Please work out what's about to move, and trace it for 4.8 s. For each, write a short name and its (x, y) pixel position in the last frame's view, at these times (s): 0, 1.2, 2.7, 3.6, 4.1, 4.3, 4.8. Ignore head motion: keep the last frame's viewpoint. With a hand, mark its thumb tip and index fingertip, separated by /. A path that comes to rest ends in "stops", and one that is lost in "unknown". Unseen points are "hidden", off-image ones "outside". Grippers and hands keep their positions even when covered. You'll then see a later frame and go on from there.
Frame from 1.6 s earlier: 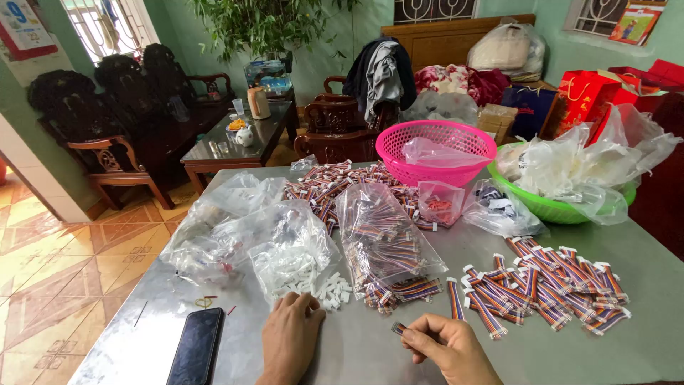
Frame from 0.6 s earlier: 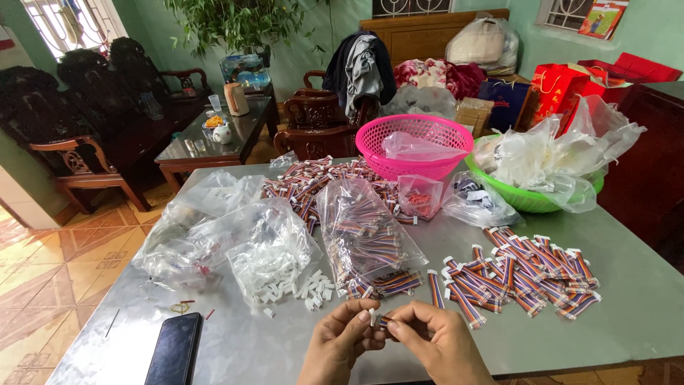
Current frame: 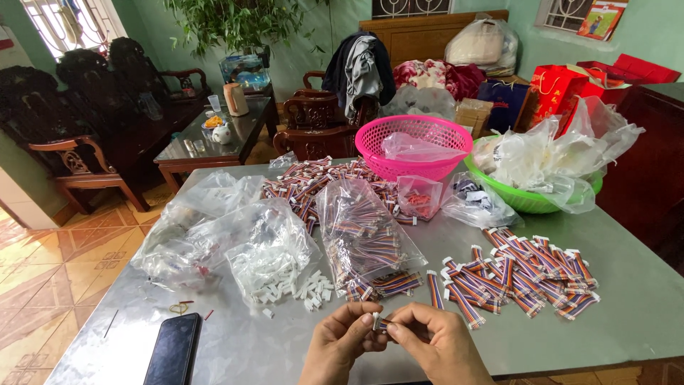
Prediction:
multicolored ribbon cable: (393, 326) (396, 335) (400, 328) (391, 332) (387, 333) (387, 337) (382, 342)
left hand: (371, 316)/(378, 310) (373, 329)/(380, 320) (377, 331)/(384, 320) (369, 322)/(378, 321) (370, 318)/(376, 328) (371, 318)/(373, 328) (370, 320)/(365, 339)
right hand: (390, 328)/(389, 336) (395, 334)/(397, 342) (387, 334)/(393, 344) (382, 332)/(390, 345) (380, 333)/(385, 337) (384, 331)/(378, 336) (378, 332)/(375, 339)

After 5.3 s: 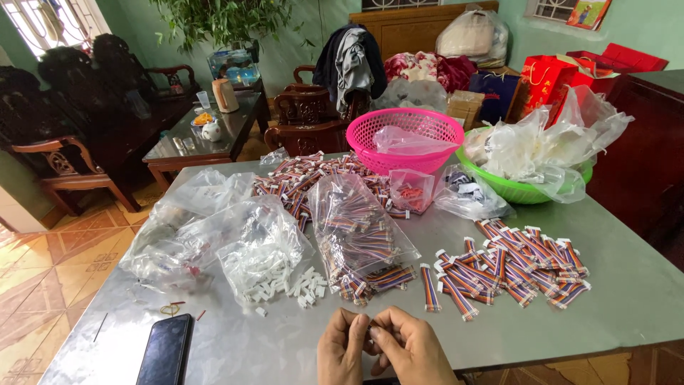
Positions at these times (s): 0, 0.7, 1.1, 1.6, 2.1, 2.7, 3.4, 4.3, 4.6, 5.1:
multicolored ribbon cable: (375, 338) (426, 284) (451, 258) stops
multicolored ribbon cable: hidden (402, 274) (389, 296) (387, 319) (385, 364) (390, 310) (385, 314) (386, 317) stops
left hand: (364, 316)/(365, 334) (359, 322)/(360, 322) (380, 333)/(375, 323) (385, 343)/(386, 350) (381, 334)/(375, 337) (316, 315)/(319, 297) (299, 304)/(293, 308) (361, 309)/(370, 299) (363, 310)/(371, 300) (366, 315)/(375, 306)
right hand: (372, 328)/(368, 337) (408, 281)/(405, 278) (384, 315)/(382, 317) (381, 318)/(385, 327) (370, 343)/(387, 354) (386, 311)/(384, 322) (384, 314)/(385, 327) (382, 319)/(381, 327) (382, 320)/(381, 328) (385, 321)/(387, 334)

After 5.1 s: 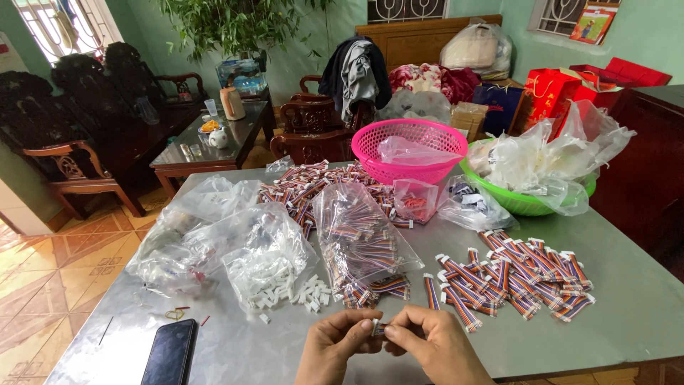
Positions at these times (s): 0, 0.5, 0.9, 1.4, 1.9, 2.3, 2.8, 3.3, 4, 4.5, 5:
multicolored ribbon cable: (391, 330) (390, 337) (390, 336) (392, 338) (396, 334) (382, 336) (379, 340) (377, 339) (438, 283) (442, 287) (446, 291)
small white plastic connector: (375, 326) (379, 334) (378, 332) (377, 334) (376, 327) (369, 330) hidden hidden (427, 278) (430, 280) (433, 282)
multicolored ribbon cable: hidden hidden hidden hidden hidden hidden hidden hidden (393, 288) (393, 290) (381, 312)
left hand: (369, 324)/(378, 315) (373, 334)/(383, 322) (371, 335)/(381, 322) (371, 337)/(381, 326) (370, 324)/(377, 319) (364, 321)/(367, 331) (373, 326)/(375, 335) (364, 319)/(365, 336) (362, 325)/(365, 314) (372, 336)/(373, 333) (382, 339)/(382, 337)
right hand: (388, 330)/(389, 344) (389, 334)/(391, 349) (387, 333)/(399, 351) (382, 338)/(389, 349) (385, 339)/(389, 347) (373, 337)/(377, 340) (380, 331)/(379, 342) (372, 337)/(372, 344) (421, 285)/(423, 278) (390, 291)/(394, 294) (375, 312)/(387, 315)

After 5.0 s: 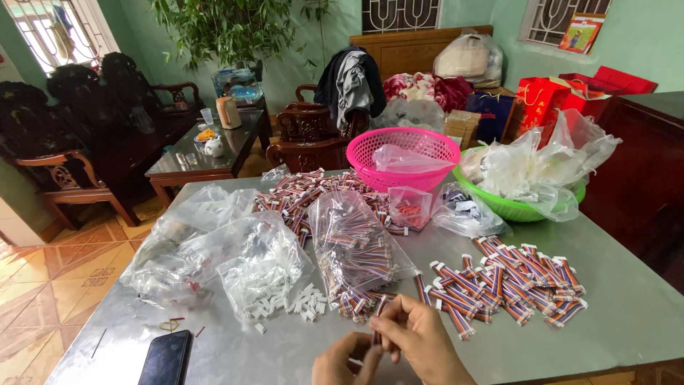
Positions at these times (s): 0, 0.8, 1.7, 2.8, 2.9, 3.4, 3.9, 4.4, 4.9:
multicolored ribbon cable: (378, 319) (390, 349) (376, 339) (394, 327) (393, 329) (387, 337) (388, 340) (389, 345) (391, 348)
small white plastic connector: hidden hidden hidden (360, 326) (363, 324) (369, 332) (373, 336) (377, 343) (374, 342)
left hand: (380, 346)/(380, 344) (382, 350)/(376, 348) (358, 340)/(352, 331) (359, 329)/(364, 324) (362, 329)/(364, 322) (365, 329)/(371, 320) (369, 332)/(376, 325) (373, 337)/(377, 331) (368, 344)/(376, 333)
right hand: (372, 319)/(384, 322) (380, 343)/(383, 351) (382, 335)/(377, 345) (394, 327)/(390, 335) (393, 330)/(387, 335) (384, 337)/(382, 347) (386, 338)/(390, 352) (387, 338)/(394, 358) (387, 345)/(393, 359)

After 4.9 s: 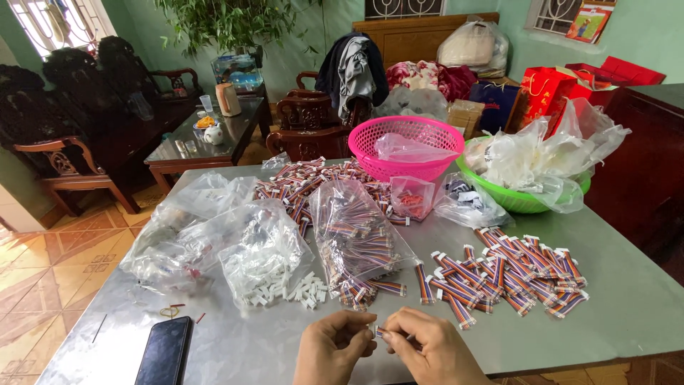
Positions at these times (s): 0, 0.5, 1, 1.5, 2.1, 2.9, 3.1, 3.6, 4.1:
multicolored ribbon cable: (391, 336) (396, 334) (386, 332) (380, 335) (375, 333) (441, 277) (455, 265) stops
small white plastic connector: (374, 330) (378, 330) (370, 328) (371, 330) (364, 325) (420, 277) (431, 267) stops
multicolored ribbon cable: (387, 287) (387, 287) (387, 287) (387, 287) (387, 287) (387, 287) (389, 286) (390, 295) (405, 307)
left hand: (368, 332)/(376, 321) (371, 333)/(380, 322) (365, 319)/(372, 324) (367, 320)/(370, 332) (360, 313)/(359, 331) (365, 321)/(368, 317) (367, 325)/(368, 324) (370, 325)/(370, 309) (362, 323)/(362, 308)
right hand: (388, 334)/(393, 347) (387, 339)/(393, 347) (377, 337)/(380, 342) (376, 330)/(375, 339) (368, 334)/(370, 339) (416, 282)/(420, 275) (391, 293)/(393, 285) (396, 302)/(397, 308) (418, 310)/(415, 322)

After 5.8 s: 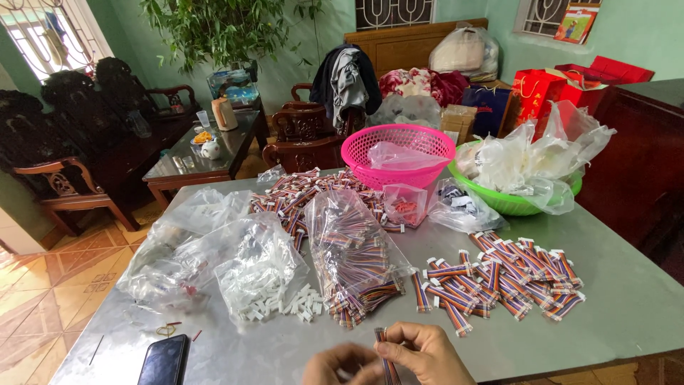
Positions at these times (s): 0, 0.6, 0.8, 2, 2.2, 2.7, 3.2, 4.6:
multicolored ribbon cable: (386, 356) (384, 382) (373, 364) (383, 335) (382, 336) stops
small white plastic connector: hidden hidden hidden (327, 314) (354, 326) (366, 331) (372, 339) (372, 339)
left hand: (376, 354)/(371, 347) (376, 351)/(372, 353) (370, 345)/(368, 351) (322, 315)/(327, 316) (348, 325)/(357, 323) (361, 330)/(368, 319) (366, 333)/(374, 325) (368, 340)/(375, 330)
right hand: (377, 346)/(379, 352) (370, 358)/(388, 370) (368, 352)/(378, 367) (383, 334)/(383, 345) (381, 338)/(380, 344) (381, 340)/(379, 348) (385, 340)/(389, 354) (383, 341)/(384, 347)

